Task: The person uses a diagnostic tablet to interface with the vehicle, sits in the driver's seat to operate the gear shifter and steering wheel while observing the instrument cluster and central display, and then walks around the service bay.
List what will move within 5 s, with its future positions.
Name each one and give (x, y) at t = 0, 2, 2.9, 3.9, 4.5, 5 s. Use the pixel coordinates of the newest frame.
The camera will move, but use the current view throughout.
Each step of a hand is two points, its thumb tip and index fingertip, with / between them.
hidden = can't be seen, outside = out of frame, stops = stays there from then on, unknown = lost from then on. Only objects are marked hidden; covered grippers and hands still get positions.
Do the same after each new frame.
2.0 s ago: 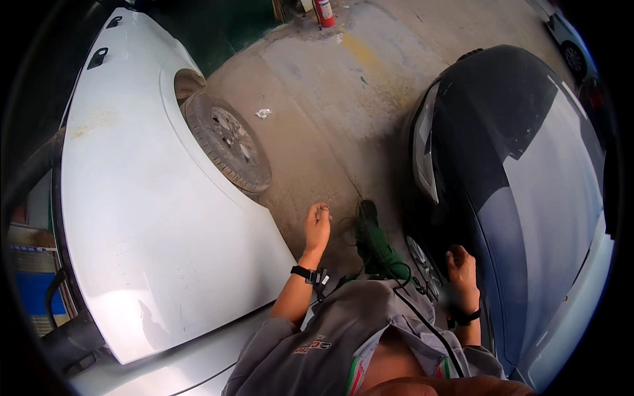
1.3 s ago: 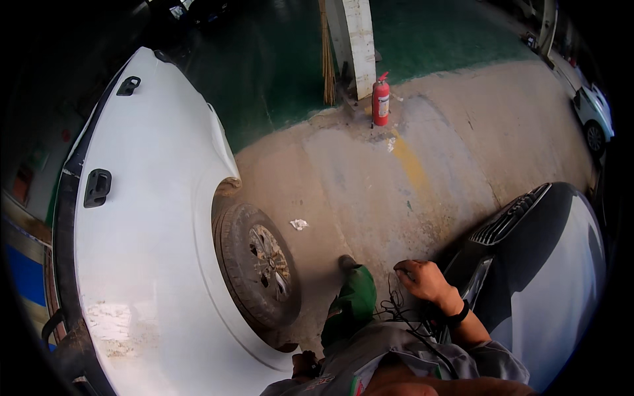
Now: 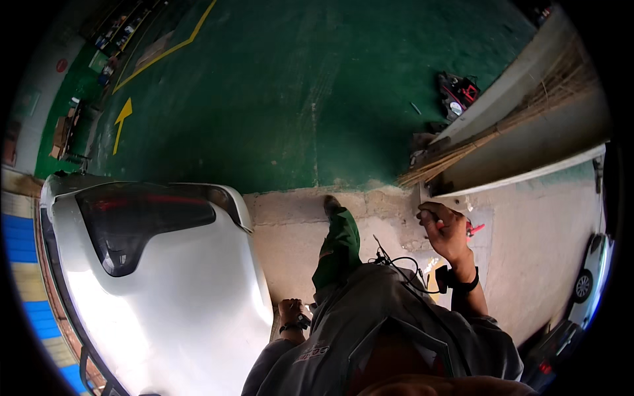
left hand: (296, 300)/(294, 303) (221, 102)/(223, 106) (204, 40)/(204, 41) (200, 6)/(201, 8) outside outside
right hand: (425, 212)/(423, 207) outside outside outside outside outside

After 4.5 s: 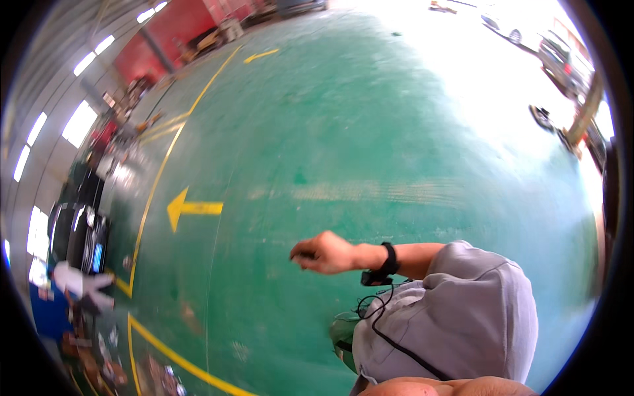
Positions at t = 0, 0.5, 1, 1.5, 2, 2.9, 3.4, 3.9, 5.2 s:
left hand: (322, 356)/(324, 356) (221, 283)/(223, 284) (207, 277)/(209, 279) (238, 312)/(236, 313) (227, 201)/(229, 189) (180, 247)/(179, 247) (174, 241)/(177, 240) (171, 237)/(173, 236) (177, 228)/(180, 225)
right hand: (301, 261)/(294, 257) (227, 220)/(227, 219) (161, 210)/(161, 209) (175, 162)/(172, 163) (140, 82)/(131, 84) (119, 107)/(119, 112) (89, 167)/(90, 171) (79, 194)/(81, 199) (86, 211)/(88, 215)

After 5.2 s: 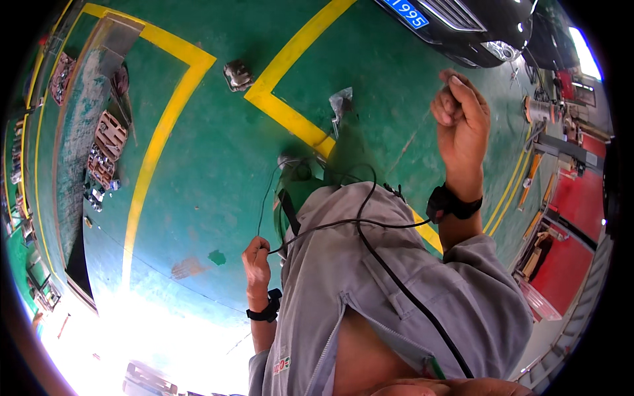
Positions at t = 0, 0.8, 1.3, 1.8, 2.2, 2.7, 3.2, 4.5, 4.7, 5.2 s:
left hand: (263, 250)/(266, 250) (273, 229)/(275, 228) (265, 241)/(268, 240) (234, 195)/(237, 196) (221, 203)/(225, 205) (181, 193)/(184, 195) (177, 206)/(181, 210) (121, 41)/(120, 47) (111, 33)/(112, 37) (162, 15)/(158, 19)
right hand: (458, 82)/(444, 74) (481, 70)/(467, 61) (415, 28)/(404, 27) (420, 22)/(407, 20) (402, 28)/(389, 26) (378, 36)/(366, 35) (350, 19)/(339, 21) (292, 55)/(287, 52) (257, 18)/(253, 18) (285, 88)/(280, 85)

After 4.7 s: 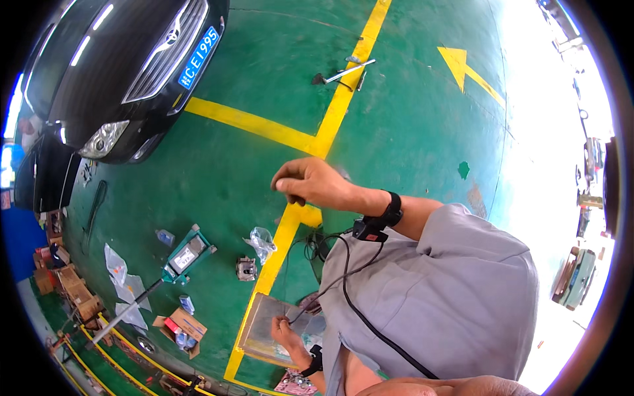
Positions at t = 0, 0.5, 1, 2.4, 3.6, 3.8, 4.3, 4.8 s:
left hand: (284, 321)/(288, 320) (269, 276)/(273, 279) (294, 186)/(295, 190) (473, 160)/(476, 155) (455, 113)/(454, 106) (461, 111)/(460, 106) (471, 133)/(469, 126) (446, 197)/(445, 193)
right hand: (281, 183)/(278, 188) (338, 140)/(332, 145) (432, 91)/(424, 94) outside (292, 19)/(291, 25) (296, 41)/(297, 47) (314, 62)/(312, 69) (353, 26)/(349, 32)

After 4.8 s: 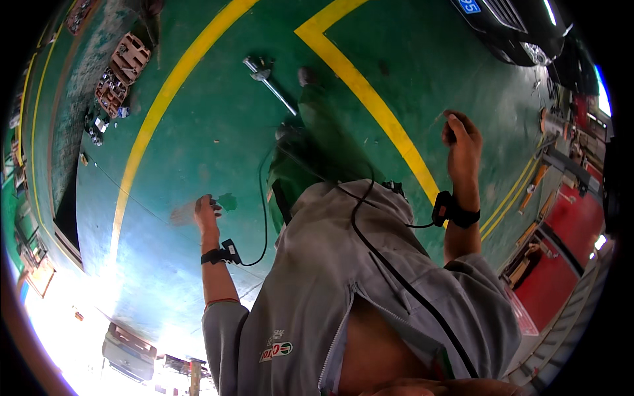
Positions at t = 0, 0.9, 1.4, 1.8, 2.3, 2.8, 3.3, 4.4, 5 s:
left hand: (208, 197)/(213, 197) (208, 238)/(212, 238) (198, 207)/(202, 208) (212, 220)/(216, 221) (230, 242)/(237, 241) (223, 221)/(228, 219) (231, 229)/(239, 226) (261, 227)/(268, 223) (123, 130)/(126, 134)
right hand: (454, 116)/(445, 113) (434, 126)/(427, 122) (457, 154)/(451, 150) (450, 138)/(444, 135) (435, 88)/(427, 86) (432, 71)/(424, 69) (398, 26)/(390, 26) outside (341, 51)/(337, 51)

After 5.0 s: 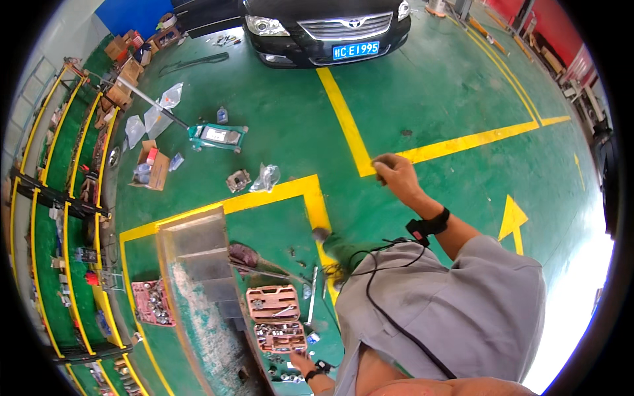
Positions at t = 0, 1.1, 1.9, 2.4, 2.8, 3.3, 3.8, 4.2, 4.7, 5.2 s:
left hand: (293, 351)/(298, 352) (311, 333)/(314, 333) (273, 288)/(278, 289) (250, 287)/(256, 288) (246, 281)/(252, 282) (257, 293)/(263, 295) (203, 257)/(207, 260) (230, 272)/(227, 277) (218, 247)/(222, 250) (224, 234)/(226, 236)
right hand: (375, 165)/(372, 167) (392, 124)/(389, 133) (327, 80)/(326, 90) (328, 67)/(326, 75) (328, 74)/(327, 83) (281, 87)/(281, 96) (243, 86)/(244, 95) (252, 82)/(252, 89) (250, 68)/(251, 72) (232, 54)/(236, 44)

